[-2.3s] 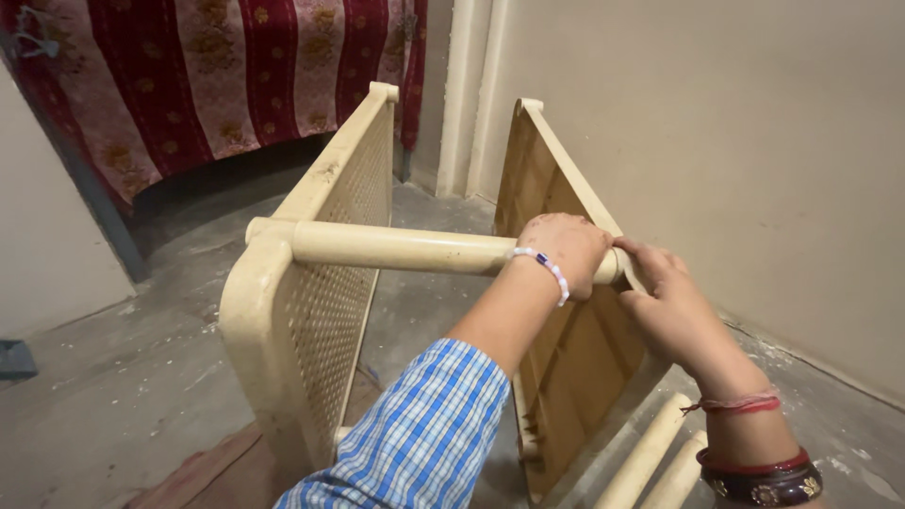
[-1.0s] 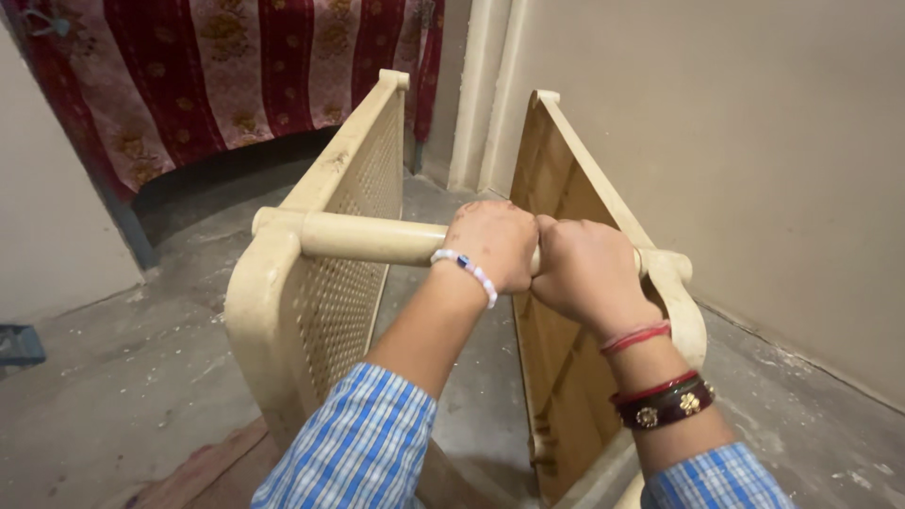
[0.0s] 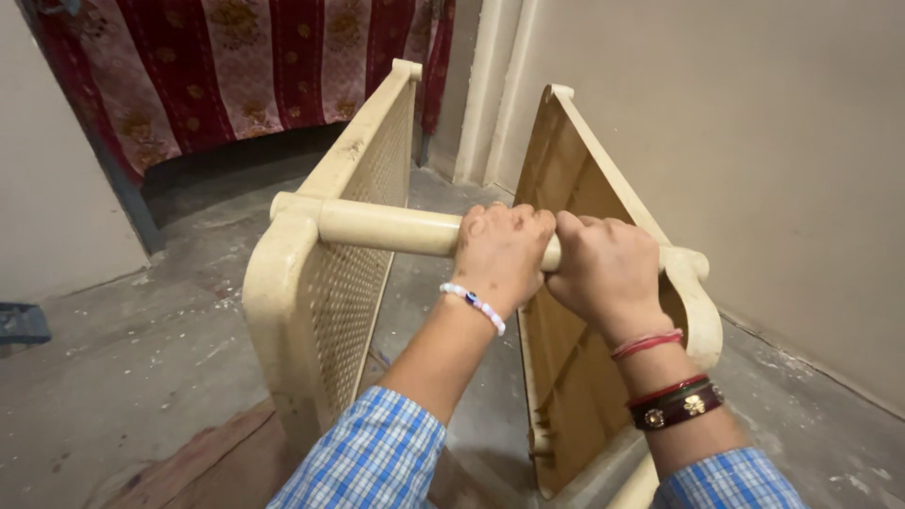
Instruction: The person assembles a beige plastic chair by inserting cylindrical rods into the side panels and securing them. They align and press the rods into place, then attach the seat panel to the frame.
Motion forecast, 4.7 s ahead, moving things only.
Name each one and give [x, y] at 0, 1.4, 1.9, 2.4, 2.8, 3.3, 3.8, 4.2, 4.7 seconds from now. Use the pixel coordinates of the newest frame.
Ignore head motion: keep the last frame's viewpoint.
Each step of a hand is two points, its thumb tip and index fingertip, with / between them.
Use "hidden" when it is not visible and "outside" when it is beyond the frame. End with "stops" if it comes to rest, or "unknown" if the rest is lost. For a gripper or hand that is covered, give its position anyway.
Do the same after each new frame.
left hand: [530, 257]/[538, 234] [519, 259]/[526, 231] [518, 268]/[517, 238] [528, 252]/[539, 229] [524, 265]/[531, 230] [522, 254]/[529, 224] [522, 261]/[529, 228] [573, 268]/[586, 227] [575, 279]/[588, 239]
right hand: [551, 254]/[566, 243] [546, 253]/[554, 239] [543, 260]/[552, 242] [553, 258]/[562, 242] [556, 260]/[559, 245] [545, 251]/[551, 227] [674, 217]/[655, 179] [659, 230]/[645, 217] [663, 235]/[637, 226]

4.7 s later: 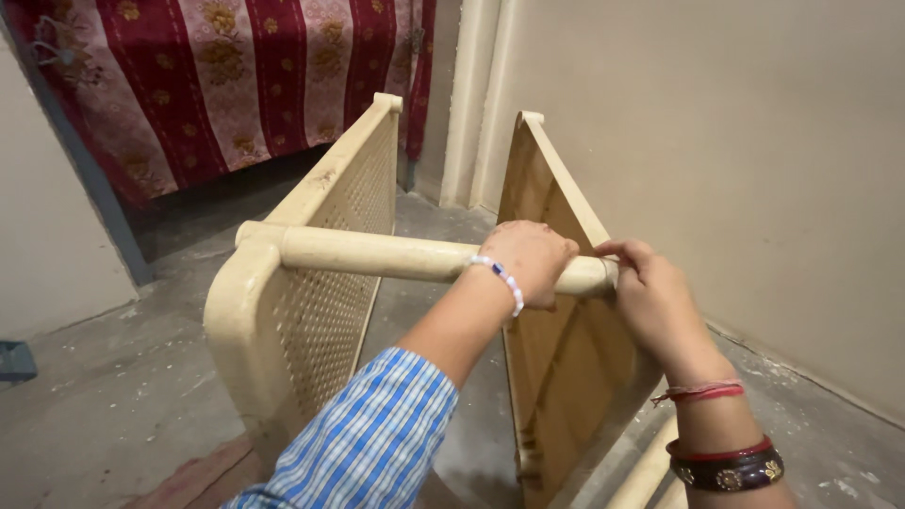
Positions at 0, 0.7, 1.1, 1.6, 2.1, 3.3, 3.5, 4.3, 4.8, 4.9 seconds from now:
left hand: [546, 304]/[557, 265] [555, 297]/[560, 264] [558, 282]/[568, 250] [588, 272]/[590, 270] [571, 281]/[587, 260] [512, 228]/[514, 234] [510, 228]/[513, 235] [511, 233]/[521, 233] [517, 226]/[526, 236] [522, 227]/[529, 237]
right hand: [626, 259]/[602, 250] [612, 260]/[606, 256] [609, 263]/[599, 251] [614, 274]/[608, 254] [615, 272]/[607, 246] [613, 295]/[605, 247] stops

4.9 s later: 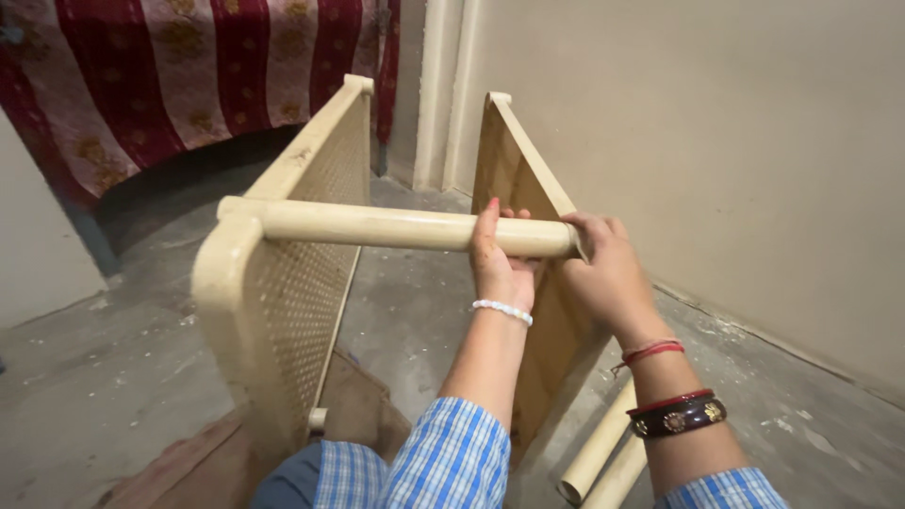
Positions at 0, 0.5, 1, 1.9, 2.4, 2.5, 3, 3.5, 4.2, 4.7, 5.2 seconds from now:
left hand: [492, 201]/[499, 211] [457, 265]/[421, 258] [464, 254]/[472, 189] [460, 238]/[466, 220] [460, 251]/[462, 232] [459, 250]/[462, 231] [446, 240]/[459, 218] [534, 244]/[547, 224] [533, 282]/[546, 247] [535, 269]/[550, 237] [533, 265]/[550, 233]
right hand: [577, 261]/[567, 216] [495, 251]/[486, 217] [482, 239]/[490, 232] [486, 238]/[489, 228] [478, 251]/[478, 234] [481, 255]/[479, 228] [596, 228]/[567, 180] [590, 217]/[581, 212] [588, 223]/[574, 224] [606, 238]/[579, 223] [605, 236]/[578, 222]

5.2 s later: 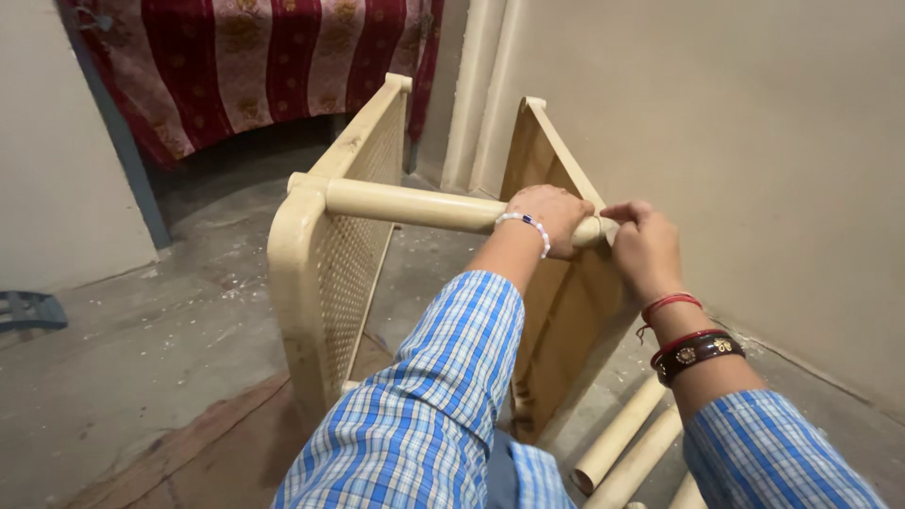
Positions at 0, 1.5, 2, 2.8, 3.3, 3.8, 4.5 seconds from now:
left hand: [566, 249]/[583, 221] [582, 268]/[587, 255] [582, 235]/[598, 217] [574, 272]/[585, 245] [585, 228]/[595, 216] [568, 239]/[590, 223] [577, 237]/[589, 221]
right hand: [634, 226]/[609, 214] [618, 218]/[603, 214] [617, 221]/[608, 216] [618, 220]/[604, 218] [613, 219]/[610, 218] [617, 217]/[608, 213] [621, 217]/[604, 218]

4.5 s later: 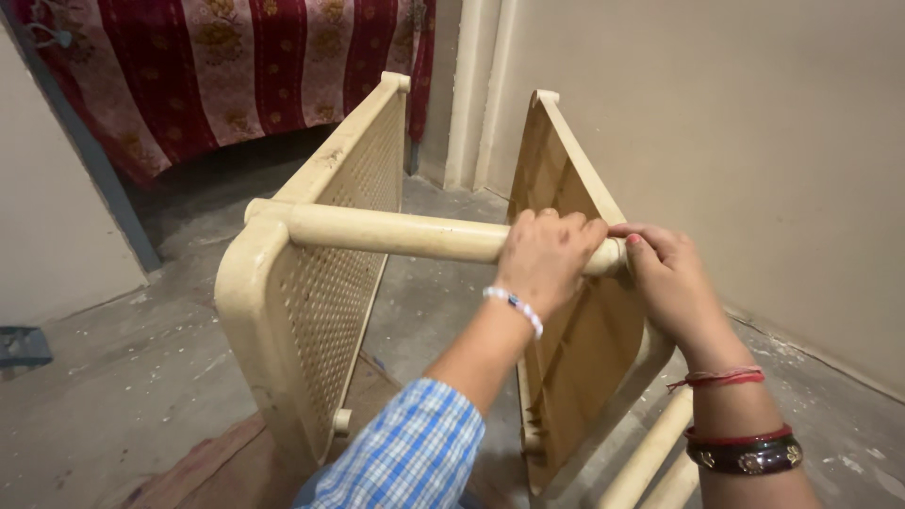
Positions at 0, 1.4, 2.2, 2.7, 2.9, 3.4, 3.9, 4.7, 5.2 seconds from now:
beige cylindrical plastic rod: [455, 239] [454, 232] [456, 233] [454, 235] [451, 234] [449, 234] [456, 236] [445, 232] [439, 228]
left hand: [578, 259]/[592, 239] [478, 225]/[481, 213] [486, 203]/[472, 214] [482, 202]/[450, 218] [486, 198]/[453, 217] [486, 196]/[466, 217] [487, 201]/[468, 215] [534, 307]/[512, 281] [505, 223]/[511, 187]
right hand: [631, 235]/[610, 234] [527, 247]/[522, 238] [525, 246]/[522, 234] [531, 265]/[521, 253] [523, 253]/[514, 230] [521, 251]/[517, 237] [521, 254]/[513, 231] [619, 240]/[623, 197] [606, 262]/[617, 204]

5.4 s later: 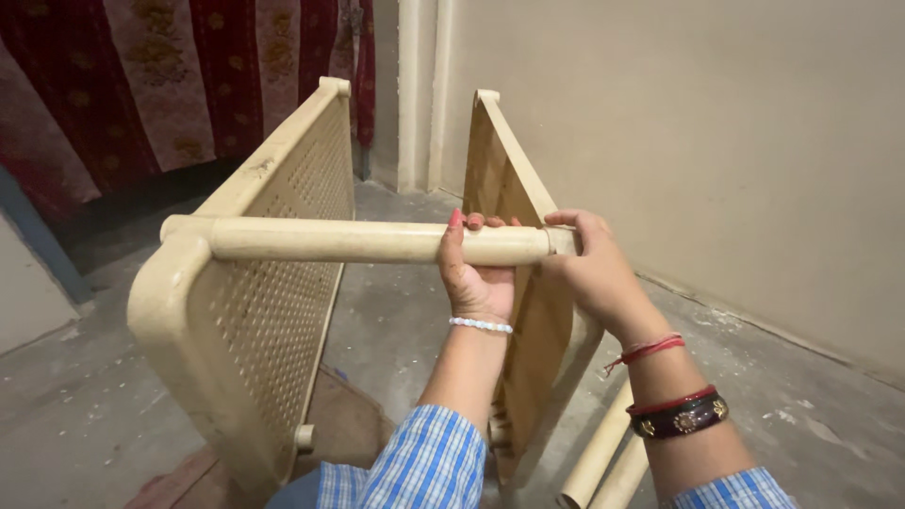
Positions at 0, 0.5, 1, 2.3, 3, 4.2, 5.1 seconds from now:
beige cylindrical plastic rod: [382, 242] [374, 246] [390, 247] [391, 245] [391, 249] [398, 245] [405, 247]
left hand: [452, 219]/[463, 224] [455, 218]/[461, 227] [475, 220]/[485, 220] [523, 262]/[534, 248] [525, 288]/[519, 268] [526, 293]/[537, 252] [541, 243]/[550, 233]
right hand: [549, 266]/[556, 221] [548, 266]/[548, 231] [561, 267]/[561, 228] [564, 267]/[559, 229] [565, 270]/[559, 231] [573, 270]/[562, 229] [574, 266]/[565, 226]

